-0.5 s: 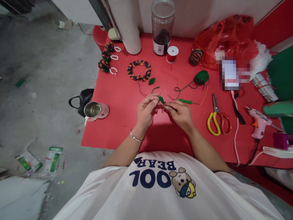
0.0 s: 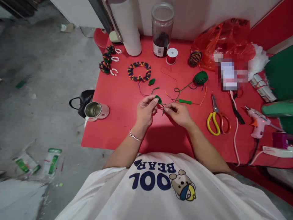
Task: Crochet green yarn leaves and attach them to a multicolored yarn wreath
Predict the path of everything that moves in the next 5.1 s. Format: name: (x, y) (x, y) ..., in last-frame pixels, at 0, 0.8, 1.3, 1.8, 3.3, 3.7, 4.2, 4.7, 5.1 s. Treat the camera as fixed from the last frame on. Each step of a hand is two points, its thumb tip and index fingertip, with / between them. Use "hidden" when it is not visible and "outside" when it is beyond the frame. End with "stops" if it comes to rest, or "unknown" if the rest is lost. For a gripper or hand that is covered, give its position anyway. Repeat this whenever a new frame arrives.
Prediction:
green crocheted leaf: (158, 100) (169, 112) (161, 103) (164, 105) (171, 115) (172, 116) (168, 109) (167, 104) (164, 102)
needle with red thread: hidden hidden hidden hidden (177, 103) (180, 95) (183, 90) (182, 95) (186, 92)
left hand: (161, 99)/(157, 98) (173, 111)/(168, 110) (164, 103)/(159, 100) (167, 105)/(161, 103) (171, 116)/(170, 114) (172, 119)/(170, 116) (168, 112)/(166, 108) (170, 108)/(164, 106) (168, 105)/(161, 104)
right hand: (164, 108)/(164, 111) (170, 105)/(171, 110) (165, 114)/(166, 115) (164, 113)/(169, 116) (173, 99)/(175, 105) (177, 93)/(178, 100) (175, 100)/(177, 97) (175, 97)/(178, 96) (180, 93)/(184, 93)

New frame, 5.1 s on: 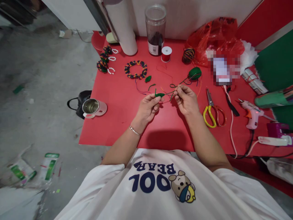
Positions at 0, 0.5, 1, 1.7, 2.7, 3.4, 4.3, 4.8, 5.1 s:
green crocheted leaf: (159, 95) (157, 95) (161, 96) (160, 95) (157, 96) (151, 92) (150, 91) (152, 93) (153, 94)
needle with red thread: (180, 85) (180, 80) hidden hidden hidden (167, 91) (176, 83) (174, 88) (173, 83)
left hand: (163, 97)/(157, 97) (158, 93)/(154, 97) (162, 99)/(159, 97) (159, 96)/(154, 96) (157, 94)/(156, 93) (151, 93)/(146, 92) (151, 92)/(147, 92) (152, 94)/(148, 90) (153, 95)/(150, 89)
right hand: (175, 86)/(178, 87) (170, 91)/(172, 90) (163, 98)/(163, 97) (169, 98)/(164, 98) (164, 95)/(165, 94) (165, 95)/(163, 94) (167, 92)/(169, 93) stops

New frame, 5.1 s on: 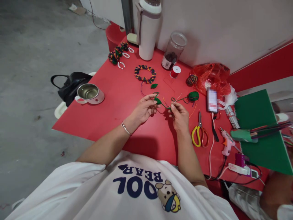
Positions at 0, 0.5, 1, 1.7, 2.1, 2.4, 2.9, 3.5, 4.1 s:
needle with red thread: (178, 98) hidden hidden (173, 104) (176, 102) (177, 101) (177, 101) hidden hidden
left hand: (158, 103)/(156, 96) (158, 99)/(152, 99) (158, 98)/(152, 98) (156, 97)/(151, 98) stops
right hand: (170, 104)/(171, 103) (167, 108)/(164, 106) (167, 108)/(164, 107) (168, 105)/(167, 109) (169, 106)/(169, 108) (169, 106)/(169, 108) (169, 106)/(169, 109) (162, 110)/(160, 109) (163, 112)/(158, 109)

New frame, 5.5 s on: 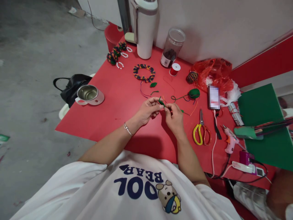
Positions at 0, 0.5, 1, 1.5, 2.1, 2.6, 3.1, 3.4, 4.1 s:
green crocheted leaf: (162, 102) (162, 104) (158, 100) (155, 99) (153, 99) (155, 99) (160, 104) stops
left hand: (165, 106)/(161, 102) (165, 105)/(158, 99) (162, 102)/(160, 99) (158, 94)/(150, 97) (156, 94)/(150, 96) (157, 96)/(152, 96) (161, 105)/(157, 102) stops
right hand: (165, 108)/(164, 108) (169, 106)/(167, 105) (168, 105)/(166, 103) (168, 107)/(163, 104) (169, 104)/(168, 105) (170, 103)/(170, 105) stops

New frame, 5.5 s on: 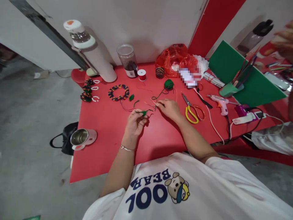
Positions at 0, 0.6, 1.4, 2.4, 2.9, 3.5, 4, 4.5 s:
yellow and red handled scissors: (191, 108) (191, 108) (166, 124) (163, 125) stops
right hand: (157, 104)/(157, 105) (193, 115)/(196, 106) (160, 132)/(161, 116) (156, 133)/(157, 118) (156, 133)/(158, 117) (156, 133)/(157, 119) stops

